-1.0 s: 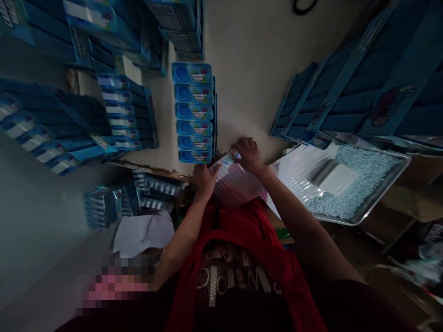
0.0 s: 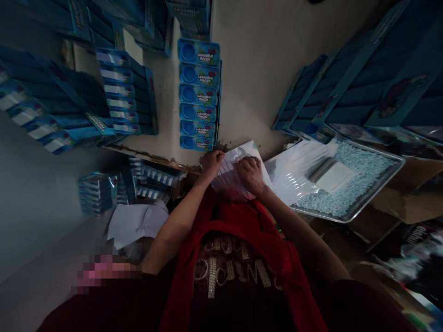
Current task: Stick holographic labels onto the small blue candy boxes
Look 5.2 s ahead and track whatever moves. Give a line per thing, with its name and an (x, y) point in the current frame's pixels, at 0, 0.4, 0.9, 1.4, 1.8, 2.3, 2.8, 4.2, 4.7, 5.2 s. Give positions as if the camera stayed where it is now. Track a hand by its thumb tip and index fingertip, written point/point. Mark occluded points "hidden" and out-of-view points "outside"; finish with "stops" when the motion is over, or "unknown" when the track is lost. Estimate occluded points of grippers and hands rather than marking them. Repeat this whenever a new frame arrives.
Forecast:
sheet of holographic labels: (237, 172) (238, 171) (234, 171) (232, 174) (232, 174) (232, 174) (232, 174) (260, 184) (259, 160) (262, 156)
holographic label strip: hidden hidden (229, 174) (197, 161) (172, 51) (183, 45) (195, 52) stops
left hand: (223, 155)/(225, 157) (223, 154)/(225, 155) (221, 168)/(223, 164) (191, 158)/(192, 159) (165, 40)/(168, 53) (174, 29)/(175, 45) (167, 84)/(155, 74) (243, 153)/(242, 157) unknown
right hand: (238, 169)/(233, 165) (238, 162)/(236, 161) (238, 175)/(242, 177) (199, 171)/(214, 169) (187, 41)/(201, 35) (203, 46)/(209, 29) (218, 52)/(233, 56) (265, 156)/(267, 151) (255, 152)/(256, 153) (255, 148)/(254, 149)

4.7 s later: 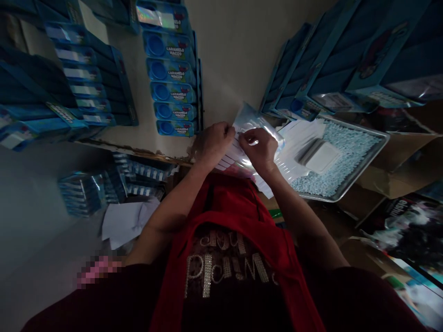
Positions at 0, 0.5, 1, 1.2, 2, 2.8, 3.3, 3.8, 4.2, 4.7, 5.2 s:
sheet of holographic labels: (246, 143) (248, 138) (251, 137) (243, 143) (238, 128) stops
holographic label strip: hidden hidden hidden hidden (248, 133) (243, 129) (238, 141) (231, 162) (221, 146) (224, 143) (230, 142)
right hand: (242, 137)/(243, 138) (242, 132)/(241, 133) (246, 132)/(245, 135) (257, 130)/(257, 133) (254, 124)/(256, 128) (252, 126)/(253, 132) (244, 142)/(245, 145) (239, 165)/(243, 158) (232, 138)/(233, 137) (222, 143)/(232, 131) (228, 148)/(240, 137)

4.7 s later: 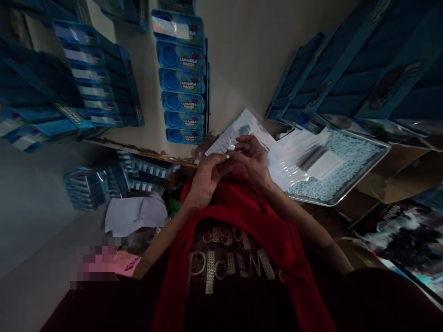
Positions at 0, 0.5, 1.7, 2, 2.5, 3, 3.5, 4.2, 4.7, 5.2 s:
holographic label strip: (231, 151) (237, 152) (241, 142) (241, 142) (240, 141) (241, 142) (241, 146) (242, 143) (243, 143) (244, 137)
left hand: (225, 156)/(223, 156) (232, 153)/(231, 156) (235, 145)/(238, 141) (234, 147)/(238, 141) (232, 151)/(239, 140) (235, 149)/(241, 140) (239, 149)/(240, 149) (241, 140)/(239, 144) (247, 140)/(243, 145) (242, 133)/(238, 138)
right hand: (230, 152)/(240, 140) (235, 158)/(248, 147) (248, 143)/(247, 145) (248, 143)/(249, 147) (249, 142)/(248, 148) (248, 140)/(247, 144) (246, 144)/(248, 147) (248, 145)/(245, 144) (248, 141)/(243, 144) (259, 133)/(252, 131)

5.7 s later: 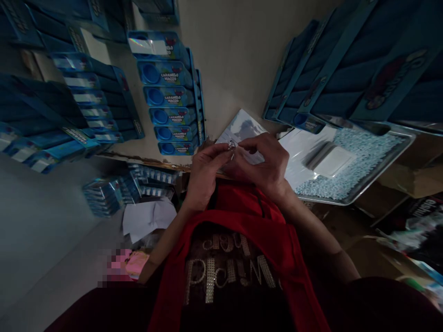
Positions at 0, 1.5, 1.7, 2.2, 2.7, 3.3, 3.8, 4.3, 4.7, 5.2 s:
holographic label strip: (233, 148) (234, 146) (235, 147) (237, 149) (235, 156) (235, 153) (233, 152) (233, 153) (233, 155) (228, 169)
left hand: (234, 152)/(232, 147) (230, 153)/(231, 147) (231, 154)/(233, 147) (232, 157)/(231, 153) (230, 164)/(231, 162) (233, 155)/(231, 158) (230, 156)/(231, 154) (230, 157)/(232, 156) (231, 158)/(232, 158) (225, 171)/(224, 175)
right hand: (240, 149)/(238, 148) (237, 147)/(238, 153) (239, 147)/(239, 154) (241, 150)/(243, 154) (236, 157)/(241, 155) (239, 148)/(246, 155) (235, 155)/(233, 154) (236, 152)/(232, 154) (237, 157)/(235, 156) (245, 154)/(246, 157)

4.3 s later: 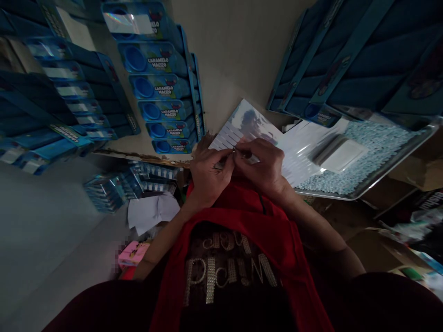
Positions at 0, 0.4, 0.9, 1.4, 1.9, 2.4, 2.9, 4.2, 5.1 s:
holographic label strip: (235, 150) (235, 152) (229, 167) (217, 174) (209, 180) (169, 183) (100, 121) (134, 58) (139, 58)
left hand: (231, 154)/(234, 153) (232, 156)/(233, 155) (226, 169)/(225, 174) (217, 176)/(217, 176) (212, 185)/(211, 175) (169, 185)/(166, 189) (43, 106)/(124, 120) (108, 36)/(118, 66) (208, 152)/(200, 146)
right hand: (238, 150)/(233, 151) (239, 154)/(237, 153) (247, 150)/(248, 153) (215, 179)/(221, 168) (215, 174)/(218, 176) (173, 181)/(186, 183) (72, 108)/(119, 125) (147, 44)/(166, 69) (246, 112)/(241, 111)

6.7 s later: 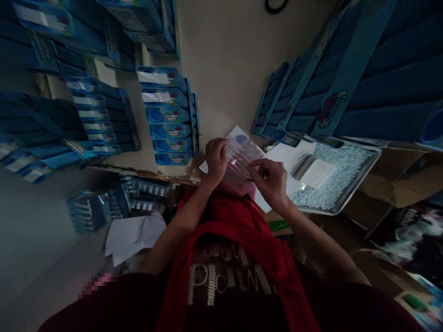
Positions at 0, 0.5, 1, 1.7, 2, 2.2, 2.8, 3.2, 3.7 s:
sheet of holographic labels: (235, 162) (224, 167) stops
holographic label strip: (237, 163) (224, 166) (154, 118) (166, 114) (159, 113) stops
holographic label strip: hidden hidden hidden (187, 136) (185, 131) (163, 139) (150, 138) (154, 131) (166, 131)
left hand: (230, 143)/(228, 141) (215, 164)/(214, 167) (133, 107)/(138, 118) (151, 104)/(155, 114) (130, 113)/(131, 115) (125, 143)/(145, 134) (139, 135)/(138, 146) (145, 128)/(144, 138) (158, 126)/(155, 133)
right hand: (249, 166)/(249, 168) (231, 167)/(236, 168) (166, 110)/(174, 119) (170, 109)/(189, 105) (167, 96)/(191, 105) (147, 98)/(181, 114) (159, 134)/(175, 130) (165, 127)/(173, 121) (171, 126)/(191, 120)

